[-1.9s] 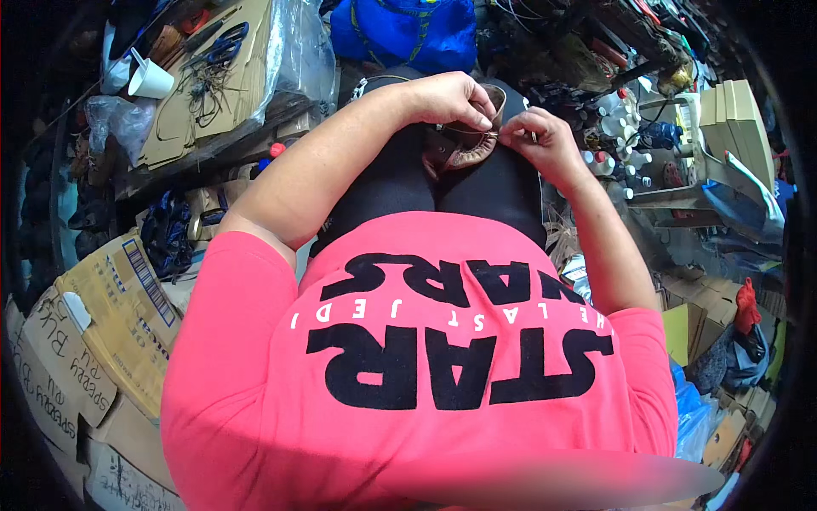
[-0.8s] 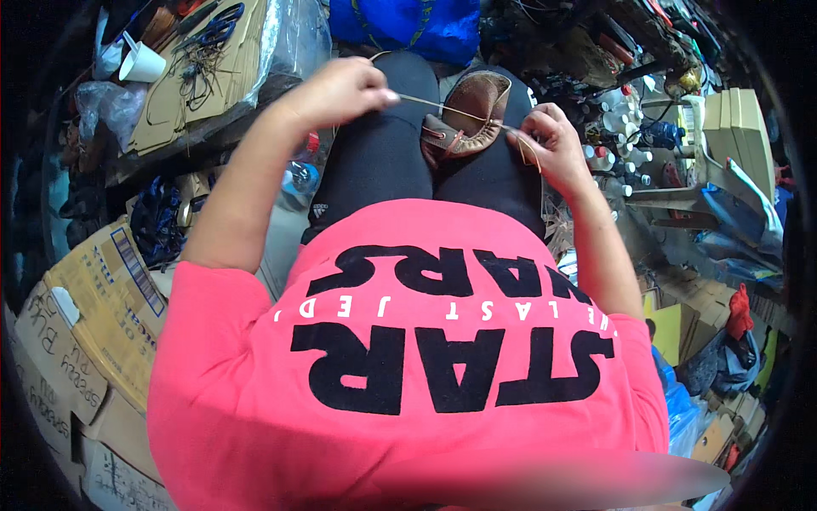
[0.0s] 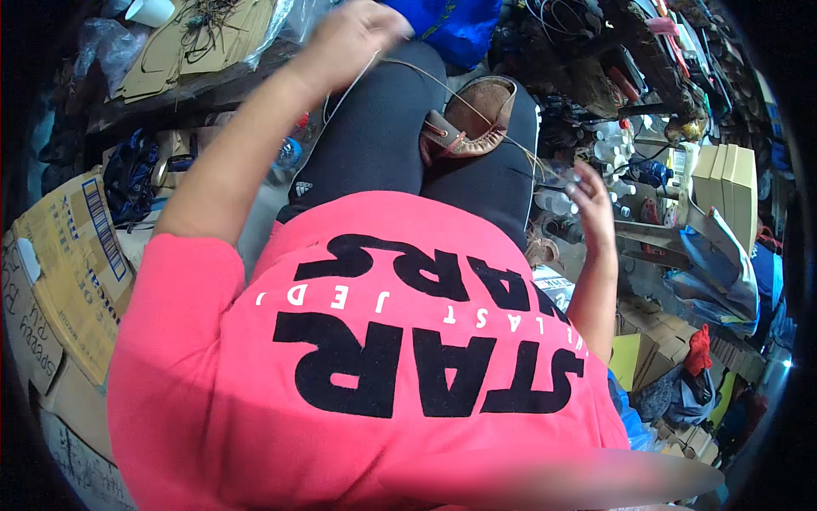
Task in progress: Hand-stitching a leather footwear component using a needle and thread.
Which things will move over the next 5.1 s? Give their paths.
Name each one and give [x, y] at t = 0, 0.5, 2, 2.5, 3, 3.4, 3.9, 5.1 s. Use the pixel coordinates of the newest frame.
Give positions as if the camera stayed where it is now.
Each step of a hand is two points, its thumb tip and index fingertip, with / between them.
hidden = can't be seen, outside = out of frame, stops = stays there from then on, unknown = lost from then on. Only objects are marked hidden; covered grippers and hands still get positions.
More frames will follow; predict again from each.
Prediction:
tan stitching thread: [472, 112] [486, 125] [498, 131] [498, 131] [479, 113] [475, 112] [479, 102] [491, 124]
left hand: [405, 30]/[403, 26] [460, 151]/[469, 134] [487, 118]/[504, 118] [485, 119]/[506, 114] [461, 80]/[494, 78] [448, 114]/[453, 107] [462, 111]/[475, 111] [486, 119]/[481, 109]
right hand: [569, 182]/[575, 160] [498, 107]/[514, 111] [523, 145]/[517, 130] [520, 138]/[509, 128] [510, 143]/[505, 132] [507, 155]/[499, 132] [526, 140]/[506, 129] [509, 142]/[503, 119]

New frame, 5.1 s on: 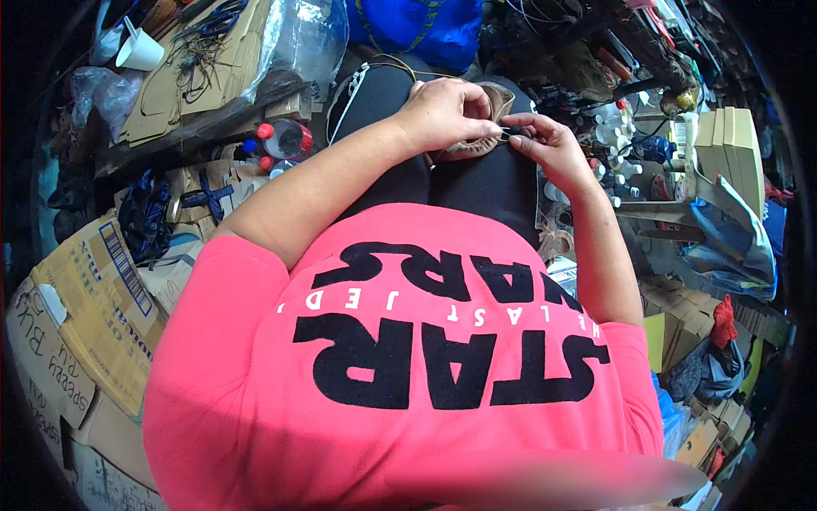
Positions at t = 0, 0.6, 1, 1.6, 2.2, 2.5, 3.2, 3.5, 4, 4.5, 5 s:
tan stitching thread: [490, 128] [488, 129] [489, 128] [491, 129] [495, 129] [483, 127] [473, 121] [467, 122] [471, 121] [496, 129] [493, 129]
left hand: [485, 123]/[479, 114] [470, 127]/[468, 123] [473, 127]/[477, 120] [472, 123]/[472, 117] [474, 124]/[473, 117] [418, 115]/[424, 112] [241, 62]/[240, 56] [145, 72]/[147, 54] [342, 95]/[339, 97] [486, 122]/[490, 100] [486, 127]/[491, 122]
right hand: [510, 142]/[502, 120] [516, 146]/[502, 123] [504, 135]/[500, 125] [515, 139]/[519, 137] [514, 132]/[514, 123] [543, 142]/[537, 137] [601, 189]/[599, 177] [637, 237]/[643, 221] [563, 154]/[563, 168] [523, 132]/[520, 124] [509, 136]/[506, 125]

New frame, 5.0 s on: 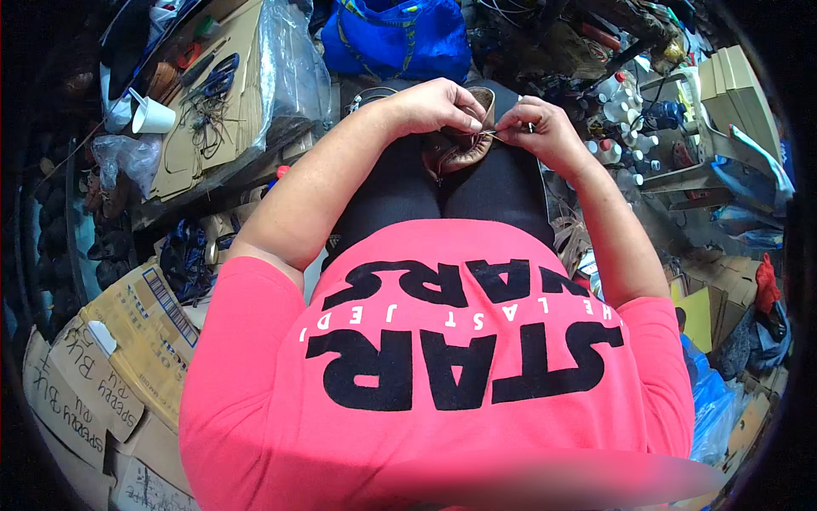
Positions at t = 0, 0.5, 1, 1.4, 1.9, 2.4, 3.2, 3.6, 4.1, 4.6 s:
tan stitching thread: [488, 132] [484, 135] [480, 134] [472, 123] [472, 124] [480, 131] [491, 127] [500, 137] stops
metal stitching awl: [516, 129] [519, 104] [524, 107] hidden hidden hidden hidden [532, 125] [504, 124] [504, 122]
left hand: [479, 132]/[485, 126] [471, 137]/[485, 131] [443, 131]/[448, 99] [384, 61]/[391, 73] [379, 54]/[374, 91] [441, 156]/[442, 126] [491, 115]/[486, 100] [491, 114]/[486, 106] [474, 120]/[493, 113] [477, 120]/[495, 116]
right hand: [504, 135]/[499, 125] [508, 140]/[496, 138] [510, 139]/[509, 136] [578, 87]/[551, 91] [600, 123]/[598, 150] [532, 125]/[527, 86] [504, 127]/[515, 130] [537, 144]/[542, 152] [520, 133]/[506, 120] [512, 126]/[499, 117]

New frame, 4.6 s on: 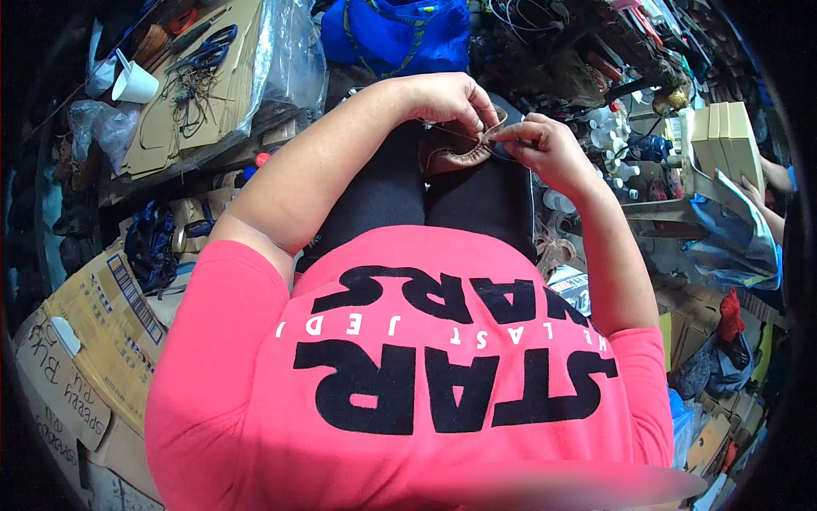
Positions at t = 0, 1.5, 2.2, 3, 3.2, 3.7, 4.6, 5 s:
tan stitching thread: [494, 153] [460, 129] [448, 119] [469, 128] [479, 138] stops
left hand: [476, 134]/[494, 132] [419, 129]/[428, 123] [369, 92]/[374, 87] [446, 135]/[458, 132] [453, 134]/[466, 132] [455, 136]/[467, 135] [455, 144]/[465, 142] [468, 141]/[473, 134]
right hand: [511, 145]/[500, 135] [514, 169]/[498, 149] [512, 173]/[497, 155] [512, 167]/[499, 147] [517, 161]/[499, 145] [516, 153]/[497, 142] [512, 162]/[496, 142] [506, 154]/[495, 138]

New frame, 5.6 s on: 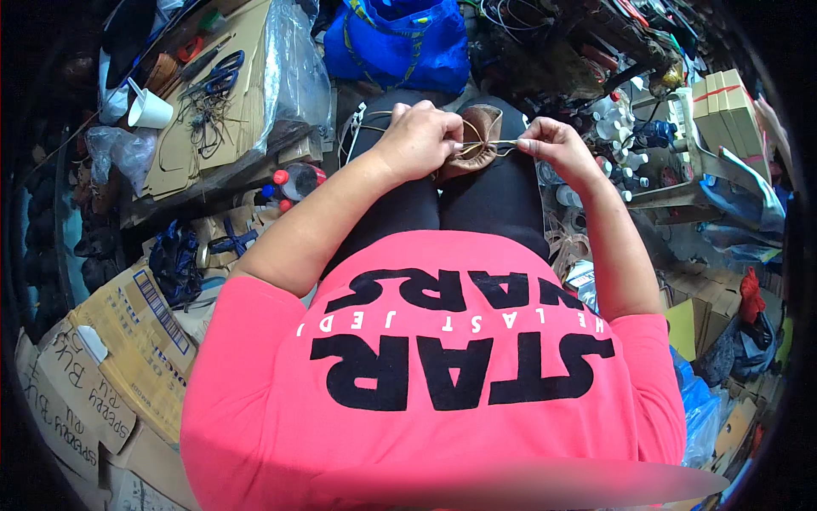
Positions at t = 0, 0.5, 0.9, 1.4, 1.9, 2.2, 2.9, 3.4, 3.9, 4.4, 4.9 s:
tan stitching thread: [485, 143] [504, 143] [489, 139] [477, 128] [465, 138] [470, 140] [472, 138] [490, 144] [491, 144] [489, 141] [486, 135]
metal stitching awl: [514, 142] [543, 123] hidden hidden hidden hidden [529, 122] [514, 140] [506, 146] [512, 143] hidden
left hand: [457, 145]/[456, 140] [477, 143]/[479, 139] [470, 142]/[469, 138] [447, 98]/[445, 100] [119, 136]/[113, 130] [282, 106]/[290, 79] [431, 123]/[439, 93] [489, 141]/[486, 136] [482, 144]/[493, 137] [469, 126]/[471, 102] [429, 54]/[448, 89]
right hand: [517, 146]/[521, 141] [550, 122]/[554, 121] [510, 142]/[509, 139] [543, 82]/[530, 84] [669, 222]/[670, 216] [607, 195]/[609, 170] [545, 143]/[536, 127] [512, 145]/[508, 137] [517, 152]/[505, 147] [512, 143]/[508, 138] [572, 106]/[548, 108]

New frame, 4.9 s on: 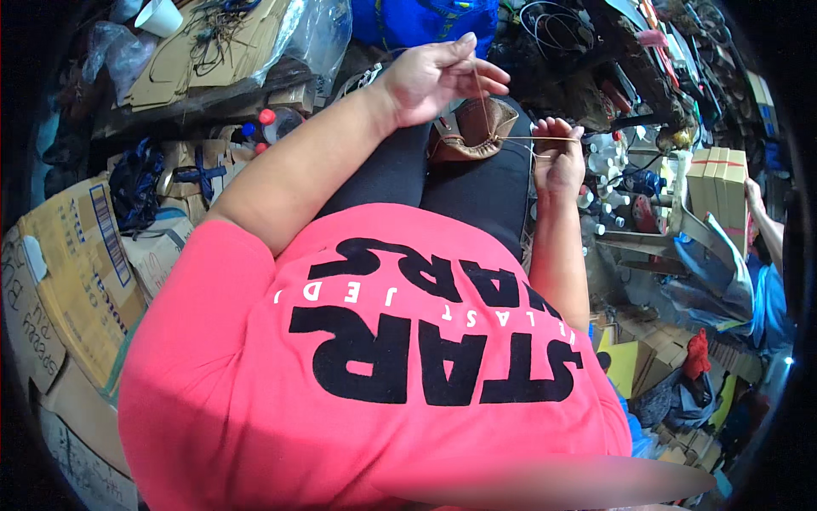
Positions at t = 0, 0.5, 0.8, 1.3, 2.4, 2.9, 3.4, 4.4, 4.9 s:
tan stitching thread: [490, 129] [488, 134] [490, 136] [505, 161] [505, 161] [505, 161] [505, 161] [480, 135] [490, 141]
left hand: [466, 34]/[473, 72] [419, 18]/[415, 38] [477, 162]/[470, 142] [484, 133]/[487, 120] [487, 137]/[503, 138] [493, 141]/[507, 138] [489, 142]/[509, 137] [454, 135]/[459, 132] [466, 126]/[481, 126]
right hand: [580, 129]/[556, 123] [566, 183]/[564, 171] [510, 130]/[515, 108] [508, 138]/[520, 140] [519, 166]/[513, 151] [514, 161]/[507, 147] [507, 162]/[502, 150] [505, 177]/[501, 157] [520, 167]/[505, 151]

